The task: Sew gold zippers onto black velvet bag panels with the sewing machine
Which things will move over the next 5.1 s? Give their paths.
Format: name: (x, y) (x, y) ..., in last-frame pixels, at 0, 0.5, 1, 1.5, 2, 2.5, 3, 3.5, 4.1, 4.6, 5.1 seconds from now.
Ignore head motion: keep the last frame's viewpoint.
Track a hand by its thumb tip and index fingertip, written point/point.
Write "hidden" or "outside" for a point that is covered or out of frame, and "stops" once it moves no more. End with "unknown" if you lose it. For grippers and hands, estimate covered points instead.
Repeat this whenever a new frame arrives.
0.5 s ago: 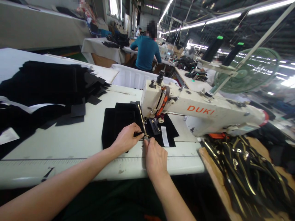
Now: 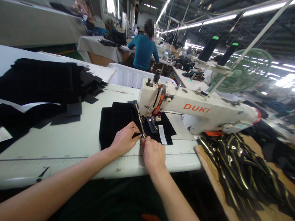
pink thread snips: (143, 141) (145, 137) (144, 138) (144, 139) (145, 138) (145, 139) (143, 139) (143, 139) (144, 138) (144, 139) (152, 138)
left hand: (141, 134)/(139, 137) (140, 132)/(138, 135) (141, 132)/(138, 136) (141, 135)/(140, 138) (140, 131)/(139, 134) (142, 133)/(139, 136) (141, 135)/(140, 138) (139, 130)/(138, 131) (141, 134)/(140, 137) (139, 127)/(137, 130) (138, 145)/(147, 138)
right hand: (145, 140)/(147, 143) (146, 139)/(149, 143) (145, 140)/(148, 144) (149, 140)/(147, 143) (146, 139)/(149, 143) (146, 139)/(148, 143) (146, 139)/(146, 143) (145, 139)/(146, 142) (145, 138)/(148, 142) (144, 138)/(146, 141) (151, 138)/(146, 131)

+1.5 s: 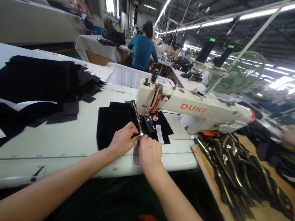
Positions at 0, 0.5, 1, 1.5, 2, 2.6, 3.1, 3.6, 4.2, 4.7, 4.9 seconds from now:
black velvet bag panel with gold zipper: (133, 124) (132, 123) (133, 124) (132, 123) (133, 123) (133, 124) (133, 125) (131, 124) (132, 118) stops
pink thread snips: (141, 138) (142, 137) (142, 138) (140, 138) (140, 138) (141, 137) (141, 138) (148, 138) hidden hidden hidden
left hand: (139, 135)/(138, 138) (137, 131)/(136, 133) (139, 132)/(137, 135) (138, 134)/(137, 137) (137, 130)/(135, 131) (139, 133)/(137, 136) (136, 127)/(135, 129) (135, 144)/(144, 137) (136, 136)/(146, 128) stops
right hand: (146, 140)/(144, 143) (143, 139)/(146, 142) (143, 139)/(145, 143) (144, 138)/(144, 142) (142, 138)/(144, 141) (142, 138)/(145, 141) (141, 137)/(143, 141) (148, 138)/(143, 130) (154, 134)/(144, 125) (148, 127)/(145, 125) (144, 128)/(145, 124)

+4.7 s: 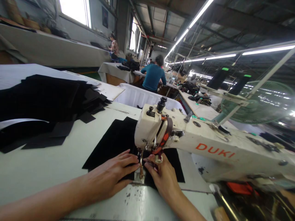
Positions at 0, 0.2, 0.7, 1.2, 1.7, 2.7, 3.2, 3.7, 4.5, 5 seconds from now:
black velvet bag panel with gold zipper: (130, 147) (130, 146) (131, 146) (132, 145) (131, 148) (130, 147) (131, 145) (131, 143) (130, 142) (130, 141)
pink thread snips: hidden hidden hidden (156, 182) (147, 175) hidden hidden hidden hidden hidden
left hand: (128, 179)/(144, 167) (129, 179)/(143, 169) (130, 177)/(142, 170) (129, 176)/(141, 169) (128, 165)/(135, 164) (125, 167)/(142, 169) (128, 168)/(143, 163) (130, 166)/(143, 162) (130, 156)/(139, 156) (126, 165)/(142, 159)
right hand: (148, 165)/(145, 161) (143, 165)/(146, 157) (147, 156)/(149, 152) (153, 171)/(154, 167) (142, 168)/(138, 164) (142, 169)/(138, 165) (143, 167)/(138, 162) (145, 165)/(140, 160) stops

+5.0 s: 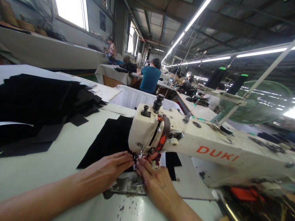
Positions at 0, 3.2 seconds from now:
black velvet bag panel with gold zipper: (125, 145) outside
left hand: (121, 172)/(139, 165) outside
right hand: (141, 172)/(136, 163) outside

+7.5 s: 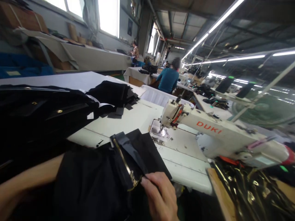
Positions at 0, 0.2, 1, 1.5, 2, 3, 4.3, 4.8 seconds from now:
black velvet bag panel with gold zipper: (118, 175) (129, 168) (154, 175) (158, 185) (152, 180) (140, 166) (146, 166) (144, 168)
right hand: (149, 183)/(142, 181) (152, 176)/(147, 174) (161, 173)/(160, 176) (171, 185)/(171, 179) (161, 175)/(163, 179) (148, 185)/(160, 158) (153, 168)/(158, 168) (152, 167)/(150, 166)

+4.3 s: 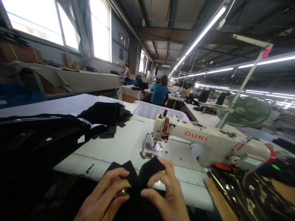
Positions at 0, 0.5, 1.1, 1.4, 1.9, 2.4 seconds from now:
black velvet bag panel with gold zipper: (136, 187) (134, 190) (134, 212) (134, 211) (134, 213) (132, 207)
left hand: (124, 195)/(126, 188) (124, 192)/(129, 190) (125, 196)/(131, 198) (128, 196)/(131, 198) (133, 200)/(133, 194) (125, 199)/(129, 200)
right hand: (144, 189)/(149, 188) (142, 188)/(140, 187) (144, 193)/(140, 194) (143, 193)/(140, 195) (139, 193)/(137, 195) (138, 197)/(135, 199)

